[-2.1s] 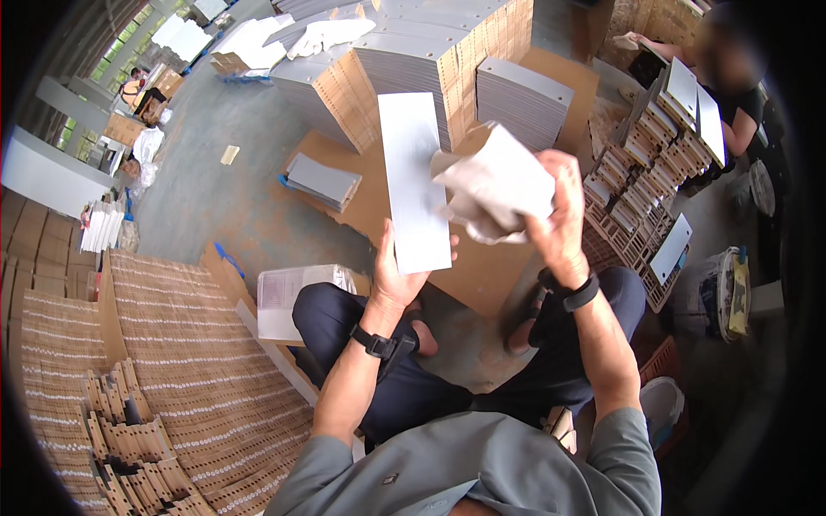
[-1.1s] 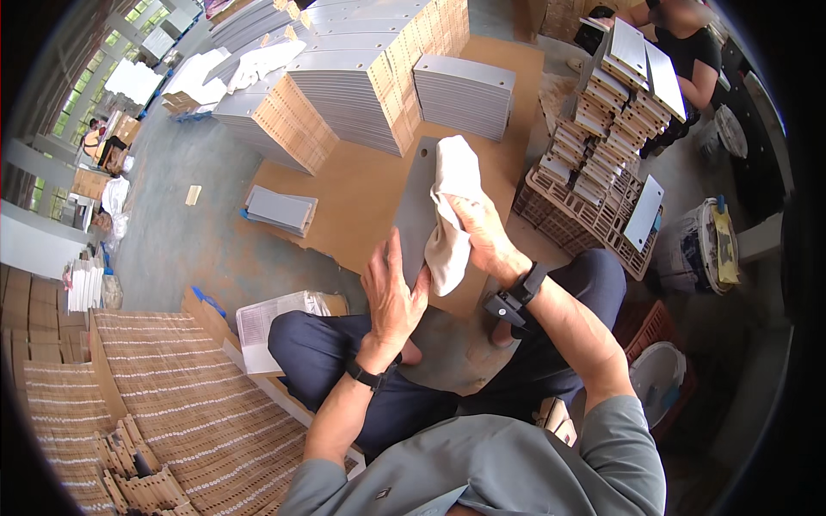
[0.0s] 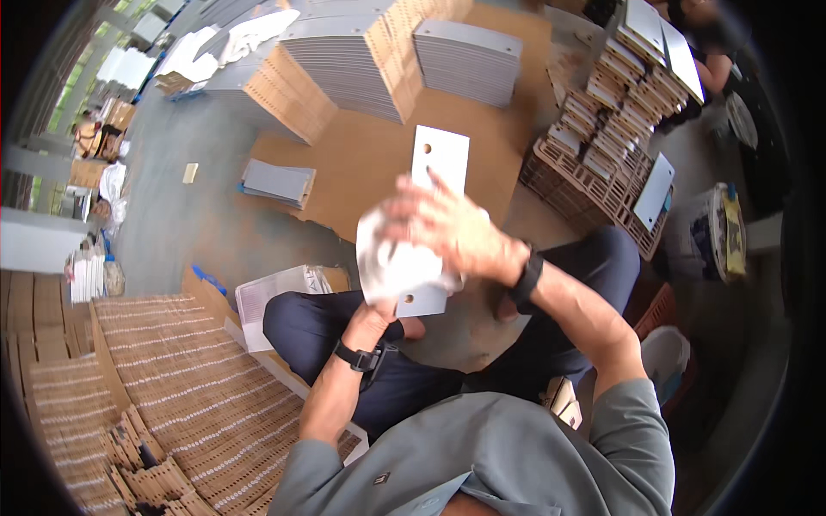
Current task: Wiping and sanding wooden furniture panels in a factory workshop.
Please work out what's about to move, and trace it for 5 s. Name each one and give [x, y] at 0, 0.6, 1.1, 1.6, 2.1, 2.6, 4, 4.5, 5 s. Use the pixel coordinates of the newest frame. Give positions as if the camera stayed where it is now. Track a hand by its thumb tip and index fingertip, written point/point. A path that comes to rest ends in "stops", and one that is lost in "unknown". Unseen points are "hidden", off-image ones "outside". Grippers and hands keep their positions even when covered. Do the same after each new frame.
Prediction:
grey wooden panel with two holes: [430, 219] [426, 230] [380, 205] [345, 193] [321, 190] [317, 200] [601, 268] [591, 254] [584, 249]
white wiping cloth: [398, 258] [513, 99] [389, 300] [447, 175] [431, 316] [440, 303] [542, 383] stops
blue sanding block: hidden hidden hidden hidden hidden hidden [657, 383] [623, 379] [613, 365]
left hand: [393, 230]/[436, 230] [379, 239]/[443, 246] [350, 214]/[409, 206] [311, 215]/[367, 191] [291, 215]/[352, 185] [284, 220]/[338, 187] [561, 268]/[616, 279] [561, 265]/[606, 253] [556, 265]/[600, 250]
right hand: [421, 248]/[395, 230] [523, 98]/[531, 68] [424, 293]/[406, 291] [468, 185]/[450, 155] [430, 312]/[418, 311] [450, 301]/[435, 297] [652, 379]/[659, 379] [610, 379]/[634, 374] [592, 362]/[620, 363]

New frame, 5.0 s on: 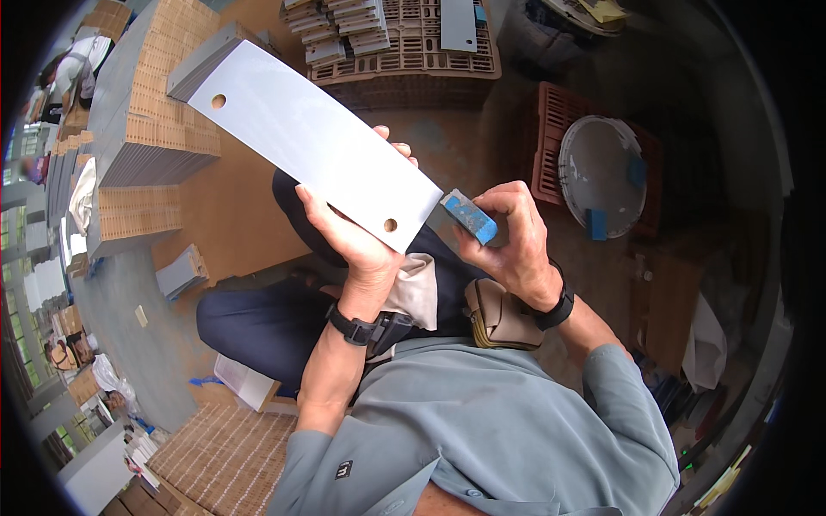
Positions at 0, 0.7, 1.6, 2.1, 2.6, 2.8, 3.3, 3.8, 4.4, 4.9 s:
grey wooden panel with two holes: [316, 144] [315, 148] [314, 147] [314, 145] [325, 144] [318, 144] [320, 141] [230, 197] [187, 255] [160, 312]
white wiping cloth: [413, 289] [413, 289] [413, 289] [413, 289] [413, 289] [413, 289] [413, 289] [386, 293] [295, 322] [349, 234]
blue sanding block: [469, 217] [467, 210] [466, 204] [463, 203] [601, 163] [615, 180] [609, 199] [609, 199] hidden hidden
left hand: [290, 187]/[348, 124] [287, 187]/[348, 127] [287, 186]/[337, 126] [290, 184]/[341, 124] [289, 181]/[337, 123] [291, 181]/[343, 122] [280, 180]/[345, 121] [220, 243]/[259, 168] [194, 302]/[208, 230] [174, 346]/[174, 281]
right hand: [455, 227]/[484, 207] [453, 222]/[480, 204] [452, 217]/[479, 199] [454, 214]/[480, 196] [595, 172]/[608, 162] [612, 184]/[620, 180] [505, 252]/[502, 228] [427, 294]/[405, 284] [325, 283]/[303, 270] [356, 194]/[342, 178]

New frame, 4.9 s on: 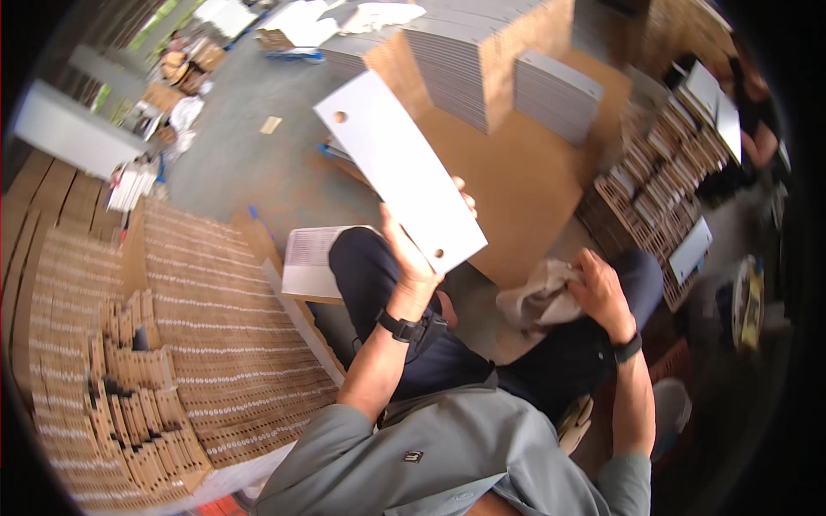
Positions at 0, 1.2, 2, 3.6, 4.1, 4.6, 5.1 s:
grey wooden panel with two holes: [401, 170] [57, 406] hidden hidden hidden hidden hidden
white wiping cloth: [539, 297] [453, 218] [458, 218] [484, 123] [531, 132] [540, 74] [470, 266]
grey wooden panel with two holes: [339, 150] [339, 150] [339, 150] [467, 181] [456, 170] [464, 166] [429, 152]
left hand: [375, 201]/[442, 174] [46, 410]/[56, 405] [223, 301]/[217, 289] [436, 211]/[435, 194] [433, 223]/[428, 201] [443, 212]/[439, 192] [419, 181]/[423, 175]
right hand: [574, 285]/[580, 268] [460, 184]/[457, 173] [471, 187]/[469, 171] [486, 123]/[490, 109] [550, 107]/[550, 114] [549, 89]/[556, 75] [476, 278]/[459, 265]

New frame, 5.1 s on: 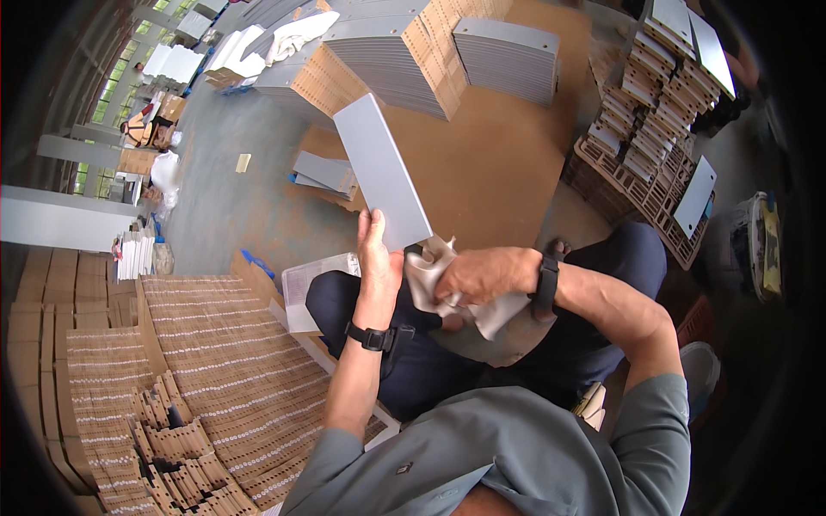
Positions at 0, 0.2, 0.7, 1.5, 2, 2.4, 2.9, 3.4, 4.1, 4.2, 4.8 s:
white wiping cloth: [452, 286] [503, 231] [418, 118] [517, 122] [503, 116] [407, 281] [433, 266] [434, 269] [449, 237] [447, 240] [454, 238]
grey wooden panel with two holes: [383, 173] [368, 167] [447, 212] [450, 247] [429, 230] [383, 223] [299, 241] [284, 272] outside outside hidden
left hand: [379, 209]/[384, 198] [369, 211]/[382, 194] [441, 240]/[469, 261] [397, 263]/[472, 261] [380, 236]/[454, 233] [344, 225]/[404, 204] [287, 256]/[320, 230] [281, 283]/[295, 262] unknown
right hand: [459, 298]/[438, 289] [490, 215]/[478, 200] [415, 182]/[420, 126] [508, 77]/[526, 79] [486, 107]/[498, 76] [443, 306]/[421, 297] [444, 290]/[426, 274] [445, 274]/[431, 260] [438, 247]/[426, 232] stops

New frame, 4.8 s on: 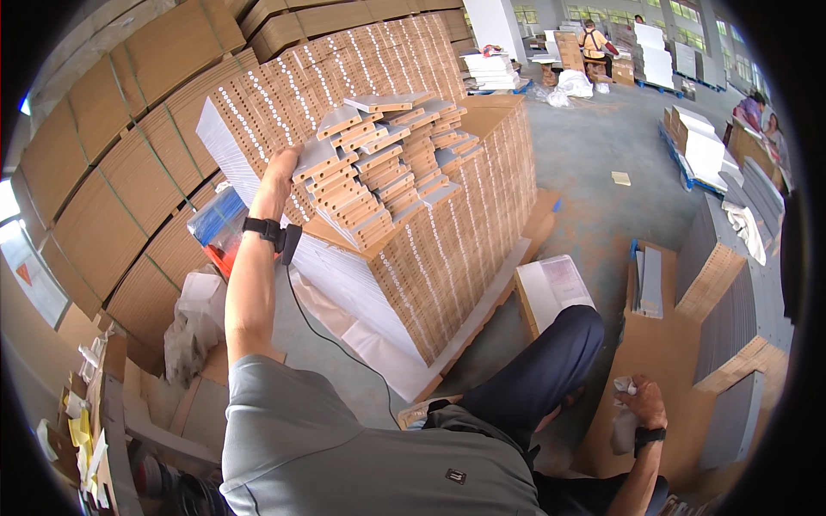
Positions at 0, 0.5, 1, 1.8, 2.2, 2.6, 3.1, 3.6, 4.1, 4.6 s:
white wiping cloth: [623, 410] [626, 415] [640, 439] [681, 396] [648, 421] [687, 424] [719, 436] [715, 378] [613, 454] [677, 370]
grey wooden panel with two holes: [652, 280] [652, 280] [650, 286] [689, 298] [683, 375] [687, 381] [666, 426] [668, 397] [670, 345] [667, 387]
left hand: [299, 140]/[306, 146] [512, 247]/[516, 234] [650, 298]/[625, 274] [650, 333]/[659, 286] [671, 358]/[669, 387] [668, 362]/[669, 404] [647, 393]/[629, 440] [658, 370]/[652, 415] [650, 341]/[654, 353] [637, 395]/[630, 415]
right hand: [619, 400]/[629, 387] [622, 402]/[632, 396] [629, 439]/[643, 433] [693, 385]/[698, 387] [683, 389]/[686, 379] [705, 406]/[707, 407] [734, 427]/[732, 428] [682, 398]/[698, 389] [616, 435]/[627, 426] [668, 379]/[697, 367]

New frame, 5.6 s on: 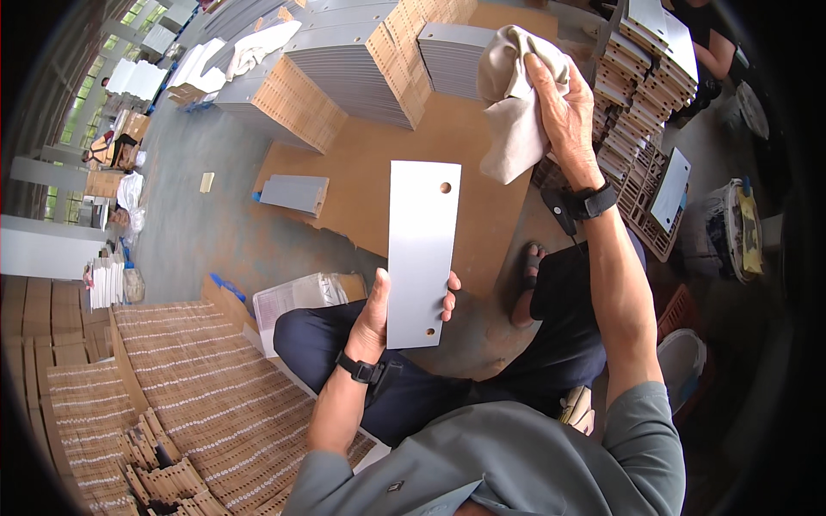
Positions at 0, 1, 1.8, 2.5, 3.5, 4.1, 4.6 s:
white wiping cloth: [519, 101] [467, 318] [440, 237] [476, 250] stops
blue sanding block: hidden hidden hidden [677, 413] [723, 336] [712, 299] [703, 289]
grey wooden panel with two holes: [421, 254] [350, 232] [490, 266] [550, 319] [577, 336] stops
left hand: [373, 272]/[448, 275] [314, 228]/[371, 205] [468, 295]/[459, 257] [522, 304]/[545, 348] [553, 317]/[573, 356] [555, 311]/[571, 352] [557, 310]/[574, 352]
right hand: [529, 62]/[527, 57] [457, 347]/[445, 339] [513, 250]/[493, 239] [656, 355]/[661, 344] [702, 328]/[720, 312] [659, 274]/[670, 240] [650, 272]/[658, 242]

